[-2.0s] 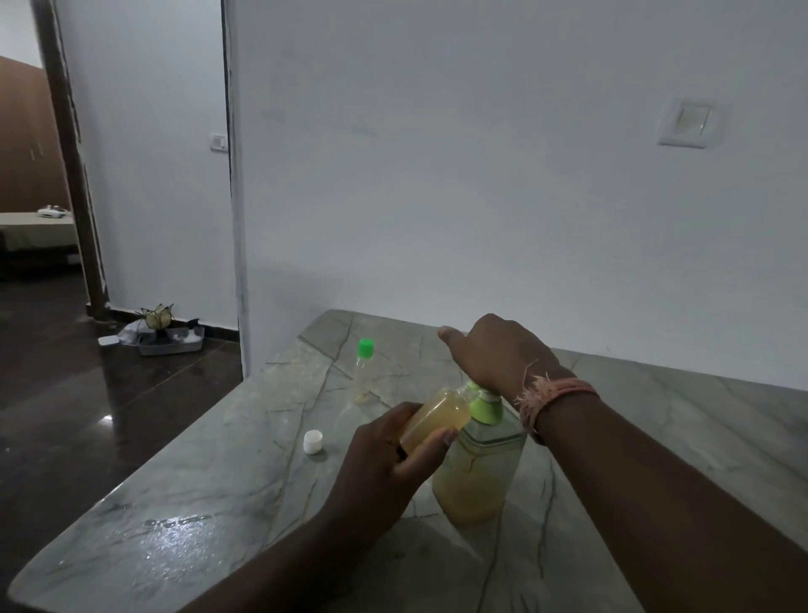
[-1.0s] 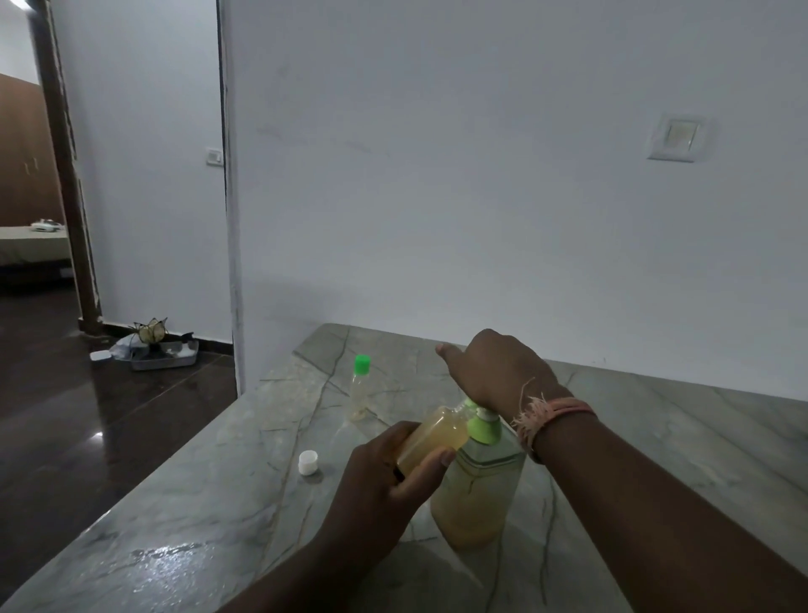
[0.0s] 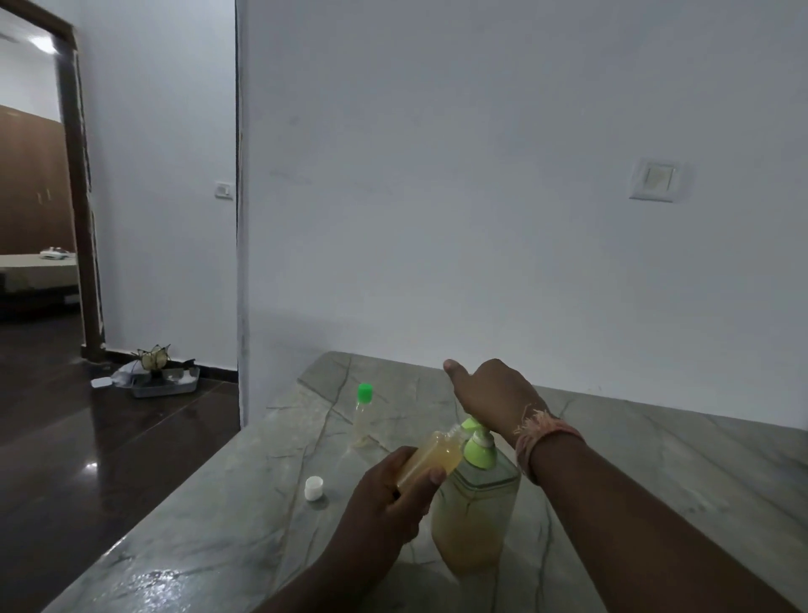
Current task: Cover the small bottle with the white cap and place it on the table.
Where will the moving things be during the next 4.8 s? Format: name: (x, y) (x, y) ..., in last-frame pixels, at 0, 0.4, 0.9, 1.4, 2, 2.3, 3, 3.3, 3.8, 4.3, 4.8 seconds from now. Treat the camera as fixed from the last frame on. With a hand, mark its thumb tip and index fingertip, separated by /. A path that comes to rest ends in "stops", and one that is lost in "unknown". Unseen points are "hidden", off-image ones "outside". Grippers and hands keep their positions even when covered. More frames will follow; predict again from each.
small clear cylindrical bottle: (429, 464) (423, 451) (309, 469) (271, 483) (285, 488) (293, 491) (299, 495) (297, 493) (294, 495) (297, 497) (337, 439)
white bottle cap: (314, 488) (314, 488) (312, 487) (310, 487) (322, 437) (322, 439) (314, 454) (322, 446) (315, 447) (302, 452) hidden
left hand: (444, 467)/(444, 470) (432, 459)/(438, 446) (312, 477)/(330, 466) (278, 490)/(287, 474) (288, 494)/(289, 473) (298, 501)/(297, 477) (305, 504)/(306, 481) (301, 504)/(307, 485) (302, 495)/(306, 481) (293, 497)/(300, 476) (332, 510)/(295, 459)
right hand: (449, 357)/(469, 399) (482, 317)/(474, 368) (365, 408)/(367, 415) (293, 494)/(321, 464) (320, 449)/(315, 434) (327, 447)/(305, 424) (315, 451)/(301, 449) (293, 408)/(340, 460) (302, 461)/(302, 438) (301, 446)/(300, 451) (355, 395)/(362, 411)

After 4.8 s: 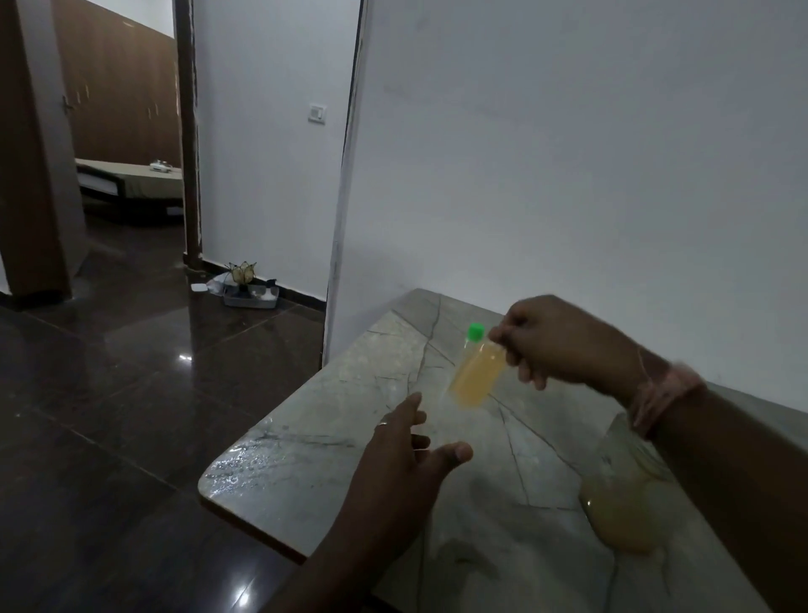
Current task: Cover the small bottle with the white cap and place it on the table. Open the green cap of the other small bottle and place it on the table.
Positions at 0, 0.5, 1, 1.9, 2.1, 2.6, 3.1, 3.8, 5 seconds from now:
small clear cylindrical bottle: (478, 372) (506, 371) stops
small clear oval bottle: (466, 349) (466, 349) (466, 349) (466, 413) (503, 415) (491, 421) (480, 420) (473, 412) (493, 395)
green bottle cap: (476, 331) (476, 331) hidden hidden hidden (553, 394) (526, 405) (549, 382) (519, 442)
left hand: (468, 439)/(424, 383) (446, 435)/(437, 393) (444, 434)/(435, 392) (508, 428)/(461, 391) (552, 420)/(516, 447) (545, 450)/(521, 469) (518, 425)/(492, 447) (509, 423)/(488, 443) (513, 406)/(511, 414)
right hand: (495, 331)/(501, 348) (525, 346)/(522, 352) (465, 334)/(477, 298) (446, 362)/(490, 392) (498, 330)/(532, 378) (504, 387)/(514, 378) (509, 381)/(523, 399) (535, 386)/(514, 384) (654, 280)/(650, 324)

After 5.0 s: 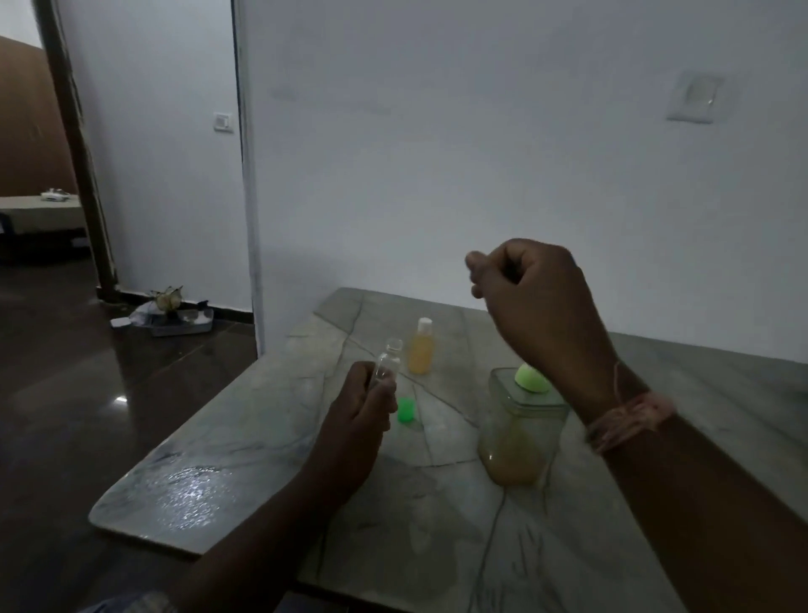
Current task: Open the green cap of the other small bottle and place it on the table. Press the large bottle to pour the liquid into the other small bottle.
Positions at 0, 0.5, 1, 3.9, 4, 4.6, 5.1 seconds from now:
small clear oval bottle: (385, 373) (467, 374) (471, 377) (462, 367) stops
left hand: (393, 379)/(399, 387) (480, 383)/(486, 384) (475, 381)/(484, 372) (446, 362)/(465, 366) stops
right hand: (474, 250)/(482, 287) (529, 292)/(503, 336) (511, 297)/(490, 330) unknown

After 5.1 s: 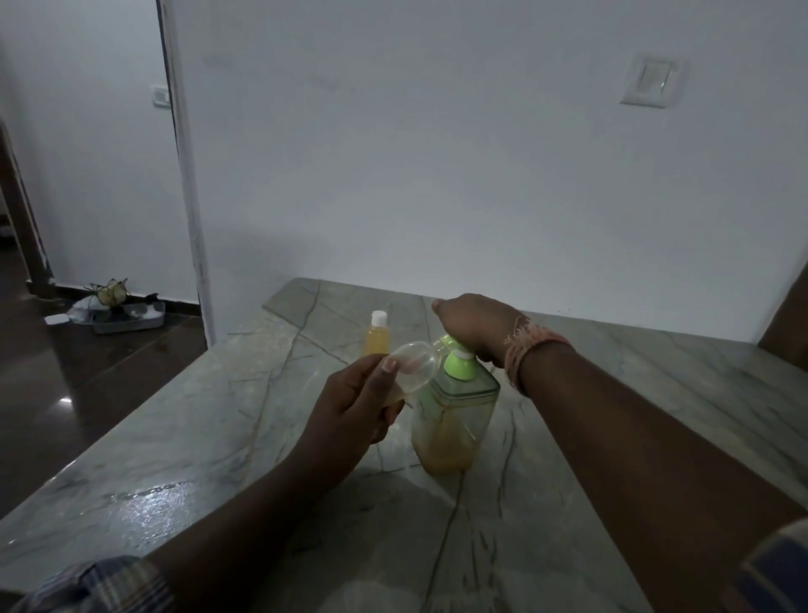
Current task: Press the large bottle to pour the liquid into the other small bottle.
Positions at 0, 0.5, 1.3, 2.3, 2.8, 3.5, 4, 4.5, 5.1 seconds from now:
right hand: (447, 313)/(449, 324) (444, 305)/(447, 317) (453, 310)/(450, 318) (443, 304)/(446, 322) (442, 296)/(453, 327) (454, 308)/(450, 312) (453, 306)/(445, 310) (440, 304)/(444, 324) (452, 300)/(459, 317)

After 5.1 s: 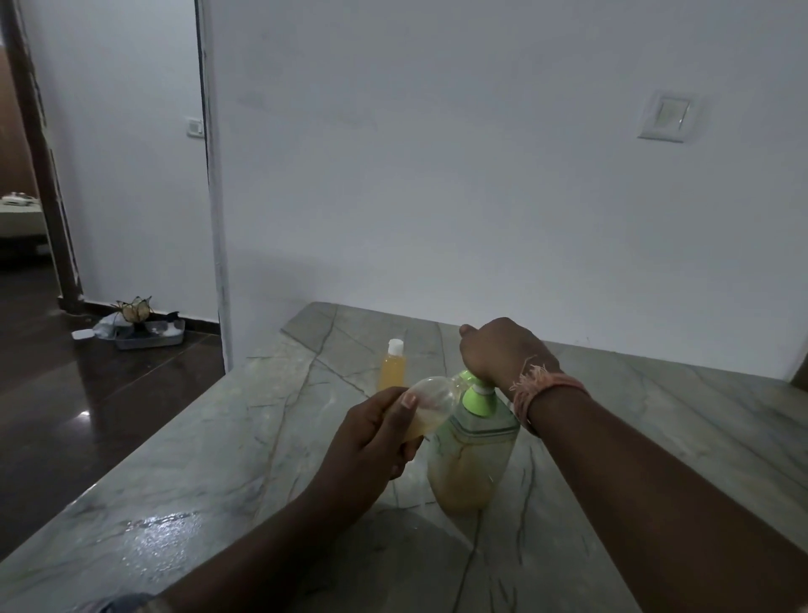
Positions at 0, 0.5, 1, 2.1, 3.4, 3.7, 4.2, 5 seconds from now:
right hand: (470, 332)/(477, 349) (473, 326)/(471, 342) (466, 331)/(471, 355) (464, 322)/(473, 348) (457, 317)/(475, 342) (459, 328)/(475, 352) (459, 325)/(470, 352) (454, 312)/(473, 351)

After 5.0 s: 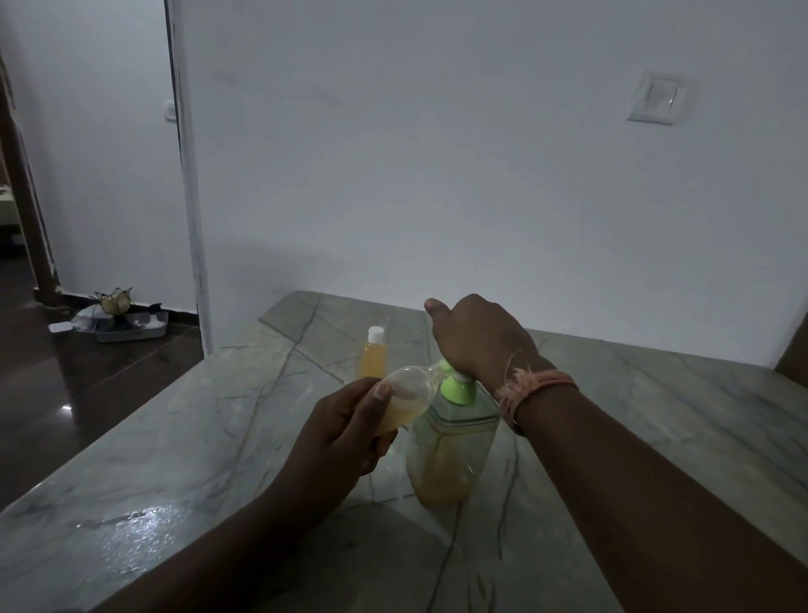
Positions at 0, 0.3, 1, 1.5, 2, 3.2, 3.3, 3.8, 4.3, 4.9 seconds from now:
right hand: (433, 295)/(453, 336) (428, 294)/(454, 327) (447, 306)/(441, 323) (437, 304)/(449, 338) (437, 303)/(452, 339) (428, 301)/(453, 329) (432, 311)/(453, 338) (430, 313)/(452, 338) (437, 304)/(454, 337) (438, 306)/(448, 335)

